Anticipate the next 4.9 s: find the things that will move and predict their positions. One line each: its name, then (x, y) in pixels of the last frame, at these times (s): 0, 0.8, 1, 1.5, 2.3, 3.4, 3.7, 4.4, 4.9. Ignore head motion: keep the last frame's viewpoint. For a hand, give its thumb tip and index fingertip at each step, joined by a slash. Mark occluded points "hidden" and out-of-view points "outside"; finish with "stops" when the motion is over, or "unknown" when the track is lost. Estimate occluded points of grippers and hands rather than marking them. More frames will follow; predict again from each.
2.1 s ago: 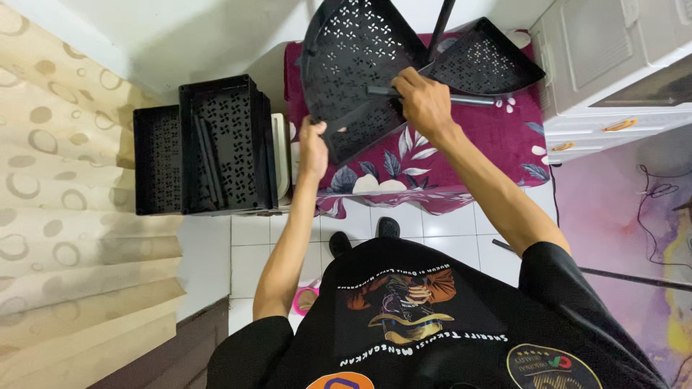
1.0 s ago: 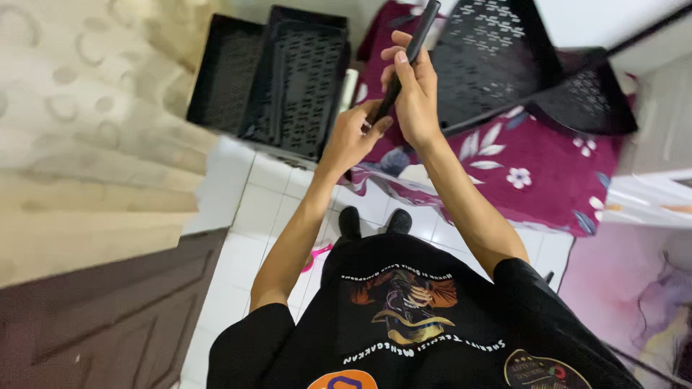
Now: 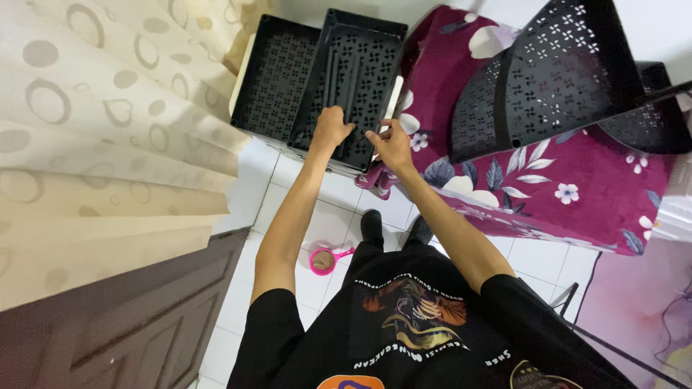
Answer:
black plastic tube: (351, 91) (344, 106) stops
black plastic tube: (664, 94) (664, 94) (664, 94) (664, 94) (597, 71) (628, 77) (625, 53) (513, 57) (529, 65)
black perforated corner tray: (568, 73) (603, 87) (590, 78) (600, 106) (556, 105) (572, 90) (596, 102) (584, 112) (589, 115)
black corner tray with three legs: (481, 113) (481, 113) (481, 113) (497, 163) (490, 173) (502, 168) (520, 175) (513, 170) (513, 154)
left hand: (353, 127)/(340, 122) (558, 166)/(559, 144) (566, 158)/(567, 137) (545, 168)/(544, 160) (649, 138)/(642, 123) (661, 124)/(666, 108) (679, 67)/(660, 60) (529, 77)/(524, 77) (547, 78)/(542, 76)
right hand: (368, 134)/(380, 124) (586, 184)/(576, 186) (608, 199)/(597, 202) (621, 180)/(631, 167) (554, 155)/(591, 125) (568, 149)/(596, 120) (586, 148)/(616, 120) (615, 146)/(615, 126) (622, 146)/(619, 123)

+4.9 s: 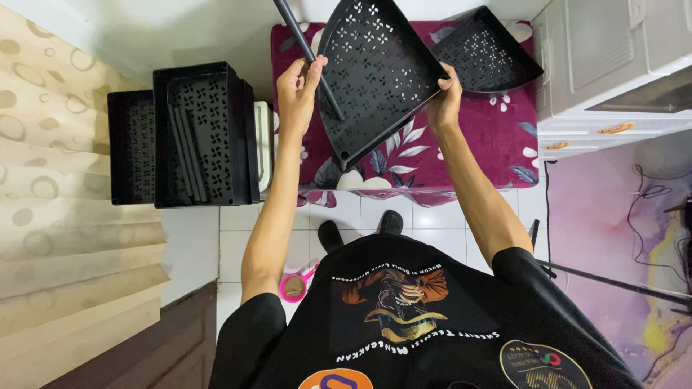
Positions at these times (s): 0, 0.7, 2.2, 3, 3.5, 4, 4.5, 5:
black plastic tube: (308, 56) (262, 61) hidden (201, 150) stops
black plastic tube: outside outside outside outside outside (283, 15) (282, 9) (275, 2)
black perforated corner tray: (376, 76) (337, 78) (337, 78) (371, 76) (393, 60) (392, 53) (389, 47) (384, 46)
black corner tray with three legs: (358, 130) (343, 112) (343, 112) (364, 136) (377, 116) (366, 114) (370, 110) (364, 109)
left hand: (317, 63)/(324, 60) (270, 80)/(270, 72) (225, 136)/(219, 136) (337, 57)/(308, 25) (327, 86)/(297, 66) (301, 66)/(295, 48) (308, 57)/(308, 43) (312, 50)/(302, 44)
right hand: (443, 82)/(434, 64) (285, 122)/(288, 106) (269, 132)/(279, 119) (388, 144)/(393, 139) (446, 110)/(445, 110) (412, 112)/(419, 94) (334, 97)/(340, 94) (333, 96)/(339, 92)

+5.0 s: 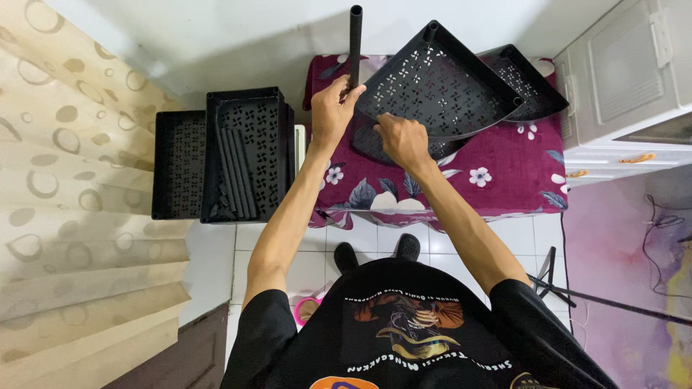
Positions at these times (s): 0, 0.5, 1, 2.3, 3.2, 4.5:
black plastic tube: (355, 48) (355, 51) (277, 119) (235, 160) (254, 178) (254, 178)
black perforated corner tray: (437, 85) (435, 86) (422, 90) (434, 89) (447, 93) (463, 139)
black corner tray with three legs: (405, 140) (401, 140) (383, 146) (388, 139) (391, 167) (349, 125)
left hand: (363, 86)/(355, 81) (358, 91)/(356, 82) (315, 100)/(305, 101) (273, 186)/(257, 177) (382, 106)/(383, 101) (391, 138)/(384, 114)
right hand: (376, 128)/(382, 124) (374, 127)/(381, 125) (365, 131)/(369, 126) (301, 184)/(302, 164) (444, 137)/(450, 135) (461, 151)/(467, 135)

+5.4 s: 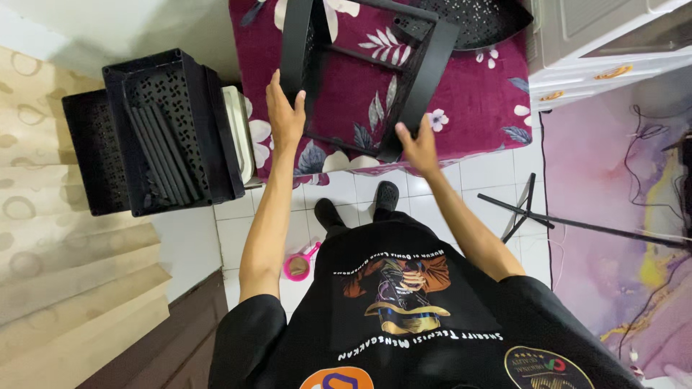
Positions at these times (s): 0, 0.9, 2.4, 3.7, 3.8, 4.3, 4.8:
black perforated corner tray: (422, 86) (389, 57) (399, 70) (394, 34) (393, 37) (388, 91) (390, 77)
black corner tray with three legs: (303, 54) (263, 56) (272, 91) (240, 63) (246, 64) (274, 116) (282, 114)
left hand: (302, 93)/(276, 71) (276, 84)/(243, 63) (386, 97)/(358, 98) (394, 110)/(379, 95) (390, 107)/(377, 94) (381, 103)/(358, 103) (371, 86)/(342, 93)
right hand: (399, 125)/(406, 105) (391, 60)/(396, 37) (396, 83)/(395, 79) (408, 63)/(400, 75) (409, 65)/(398, 73) (393, 95)/(388, 86) (388, 91)/(390, 84)

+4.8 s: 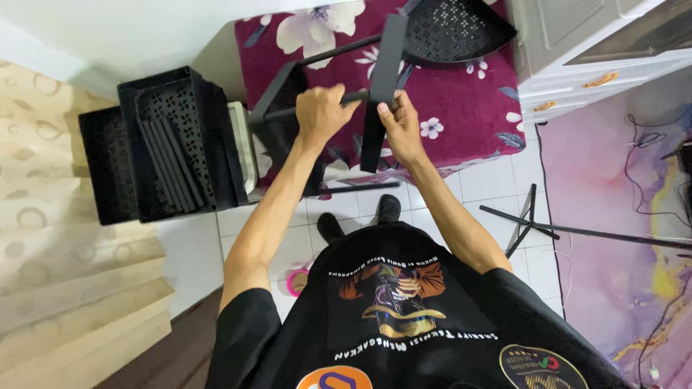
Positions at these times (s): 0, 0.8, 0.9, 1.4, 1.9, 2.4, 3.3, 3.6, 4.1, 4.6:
black perforated corner tray: (384, 89) (400, 34) (394, 30) (359, 43) (402, 86) (397, 126) (404, 95) (419, 86) (428, 56) (467, 21)
black corner tray with three legs: (283, 124) (320, 92) (320, 91) (317, 76) stops
left hand: (366, 97)/(339, 104) (264, 69)/(264, 71) (266, 78)/(262, 77) (345, 92)/(304, 62) (359, 125)/(354, 79) (335, 98)/(328, 63) (331, 144)/(324, 127) (338, 129)/(333, 112) (345, 90)/(338, 62) (430, 105)/(434, 99)
right hand: (382, 101)/(384, 95) (379, 85)/(381, 67) (374, 93)/(376, 73) (354, 133)/(347, 119) (404, 83)/(408, 41) (449, 37)/(451, 28) (441, 151)/(445, 124) (433, 159)/(421, 142) (436, 129)/(422, 116) (465, 106)/(453, 89)

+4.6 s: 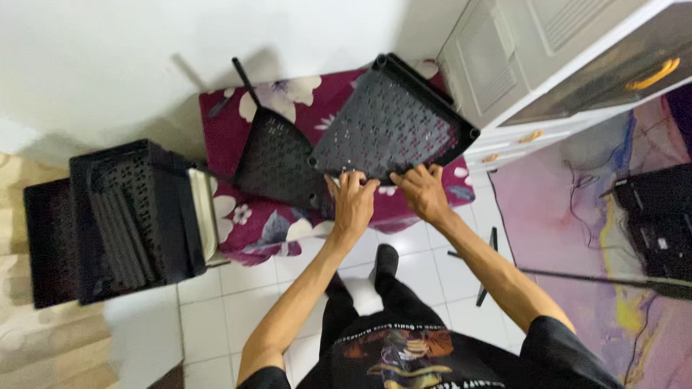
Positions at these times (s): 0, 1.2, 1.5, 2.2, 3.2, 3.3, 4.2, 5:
black perforated corner tray: (391, 124) (404, 81) (406, 82) (399, 104) stops
black corner tray with three legs: (279, 160) (279, 160) (279, 160) (279, 160) (278, 176) (271, 182) (268, 151) (265, 153)
left hand: (373, 189)/(376, 183) (386, 131)/(385, 126) (386, 130)/(386, 125) (360, 192)/(354, 179) (293, 245)/(275, 228) (298, 242)/(265, 221) (290, 197)/(260, 179) (287, 199)/(258, 181)
right hand: (405, 187)/(392, 174) (419, 130)/(411, 126) (417, 128)/(411, 124) (373, 176)/(369, 161) (303, 203)/(307, 199) (292, 197)/(297, 193) (327, 191)/(334, 195) (304, 193)/(313, 183)

